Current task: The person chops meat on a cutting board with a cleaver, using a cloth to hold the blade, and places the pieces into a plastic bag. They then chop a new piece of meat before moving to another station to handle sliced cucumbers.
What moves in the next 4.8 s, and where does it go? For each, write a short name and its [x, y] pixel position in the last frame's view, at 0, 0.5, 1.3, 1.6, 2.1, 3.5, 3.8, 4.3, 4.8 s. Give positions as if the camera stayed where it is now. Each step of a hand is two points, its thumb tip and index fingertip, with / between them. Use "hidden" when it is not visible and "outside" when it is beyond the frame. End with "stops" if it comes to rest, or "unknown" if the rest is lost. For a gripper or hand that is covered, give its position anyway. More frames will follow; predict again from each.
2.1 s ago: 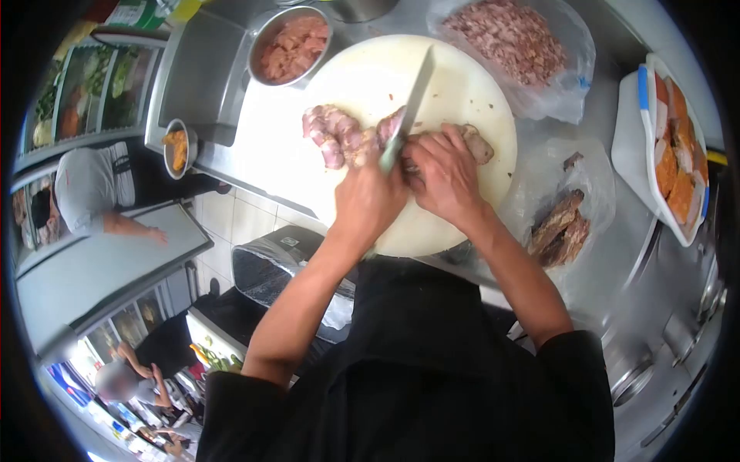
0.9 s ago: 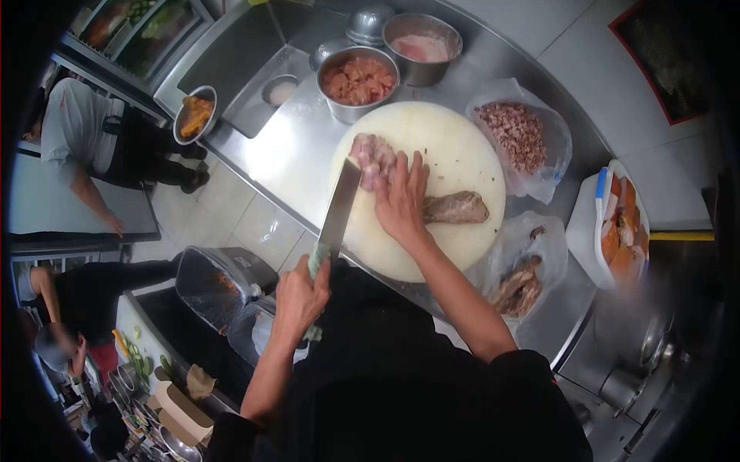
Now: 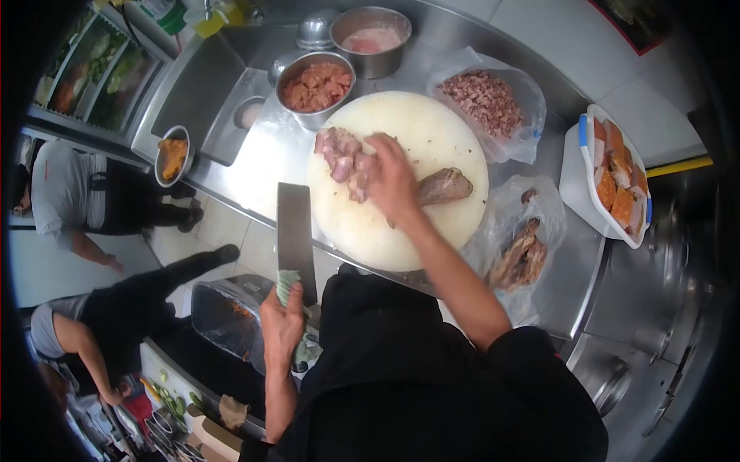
steel cleaver: [295, 237] [311, 229] [314, 240] [348, 237] [451, 201] [440, 201] [457, 211] [481, 221] [454, 227]
light green cloth: [288, 288] [302, 286] [297, 287] [333, 289] [432, 264] [429, 252] [442, 262] [457, 278] [427, 283]
left hand: [296, 283]/[297, 286] [308, 279]/[307, 287] [308, 284]/[310, 290] [349, 286]/[348, 288] [443, 264]/[429, 258] [442, 256]/[428, 258] [454, 268]/[439, 266] [472, 282]/[452, 280] [439, 290]/[422, 286]
right hand: [367, 154]/[378, 129] [389, 222]/[393, 220] [455, 231]/[453, 234] [537, 242]/[534, 237] [517, 223]/[524, 222] [506, 235]/[507, 233] [505, 235]/[507, 233] [505, 235]/[507, 233] [513, 224]/[517, 220]

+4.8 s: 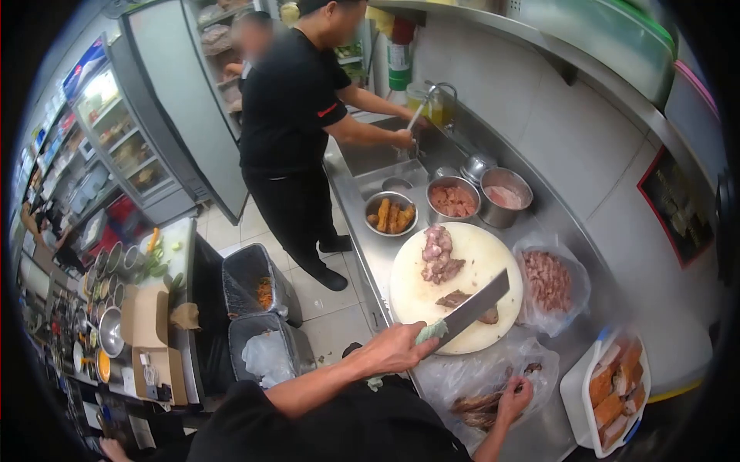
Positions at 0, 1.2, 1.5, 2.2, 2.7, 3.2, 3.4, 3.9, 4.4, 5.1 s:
steel cleaver: [472, 307] [361, 247] [364, 252] [363, 257] [350, 247] [354, 253] [352, 252] [350, 253] [347, 255] [357, 261]
light green cloth: [431, 333] [333, 272] [325, 273] [333, 278] [327, 274] [330, 276] [330, 276] [328, 277] [324, 280] [331, 281]
large piece of cooked meat: [468, 306] [473, 305] [470, 301] [468, 305] [468, 305] [468, 305] [468, 305] [474, 304] [489, 306] [480, 305]
left hand: [436, 337]/[425, 337] [329, 273]/[327, 278] [328, 278]/[325, 279] [330, 278]/[328, 280] [325, 275]/[321, 279] [327, 279]/[323, 280] [327, 279]/[324, 279] [325, 281]/[322, 283] [321, 282]/[319, 283] [327, 284]/[325, 284]
right hand: [508, 378]/[514, 377] [460, 307]/[486, 295] [445, 312]/[468, 295] [439, 317]/[442, 313] [454, 324]/[459, 315] [451, 319]/[453, 312] [463, 319]/[466, 318] [460, 313]/[476, 298] [481, 314]/[497, 295] [467, 301]/[485, 295]

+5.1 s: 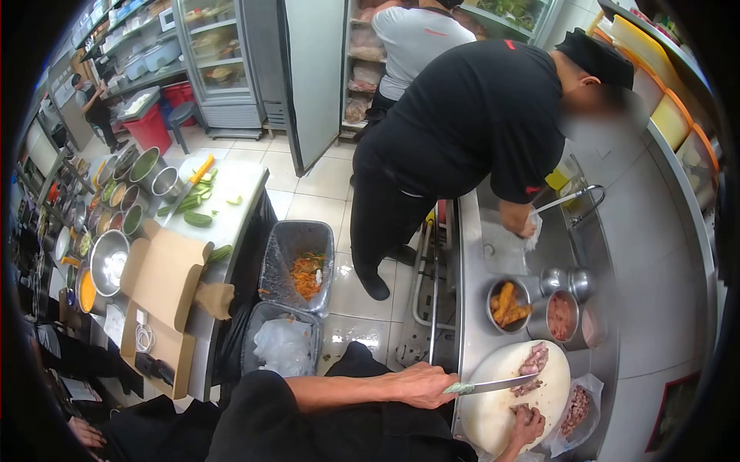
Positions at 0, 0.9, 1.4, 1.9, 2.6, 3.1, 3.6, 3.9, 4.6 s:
steel cleaver: [497, 385] [498, 385] [507, 383] [527, 396] [516, 395] [555, 391] [541, 391] [549, 389] [535, 395]
light green cloth: [458, 388] [460, 390] [472, 391] [504, 401] [497, 400] [542, 390] [522, 395] [529, 391] [514, 398]
left hand: [456, 393]/[446, 384] [458, 394]/[448, 385] [478, 397]/[464, 390] [505, 406]/[497, 399] [500, 405]/[495, 396] [542, 396]/[535, 388] [522, 401]/[516, 393] [534, 396]/[533, 384] [514, 404]/[512, 393]

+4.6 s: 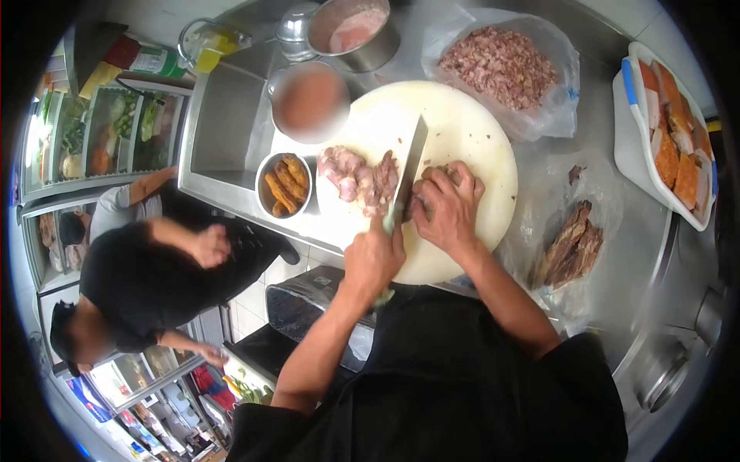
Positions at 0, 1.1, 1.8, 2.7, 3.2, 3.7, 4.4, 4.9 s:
steel cleaver: [409, 169] [440, 150] hidden hidden hidden hidden hidden hidden
light green cloth: [390, 219] [425, 208] hidden hidden hidden hidden hidden hidden
left hand: [396, 225]/[381, 220] [459, 199]/[428, 190] [251, 355]/[257, 359] [198, 330]/[215, 345] [196, 345]/[206, 347] [177, 350]/[182, 351] [245, 390]/[255, 397] [256, 389]/[260, 391]
right hand: [417, 200]/[418, 188] [469, 153]/[473, 133] [199, 289]/[204, 285] [172, 289]/[170, 286] [167, 324]/[165, 323] [173, 362]/[174, 361] [206, 381]/[207, 382] [232, 385]/[236, 388]

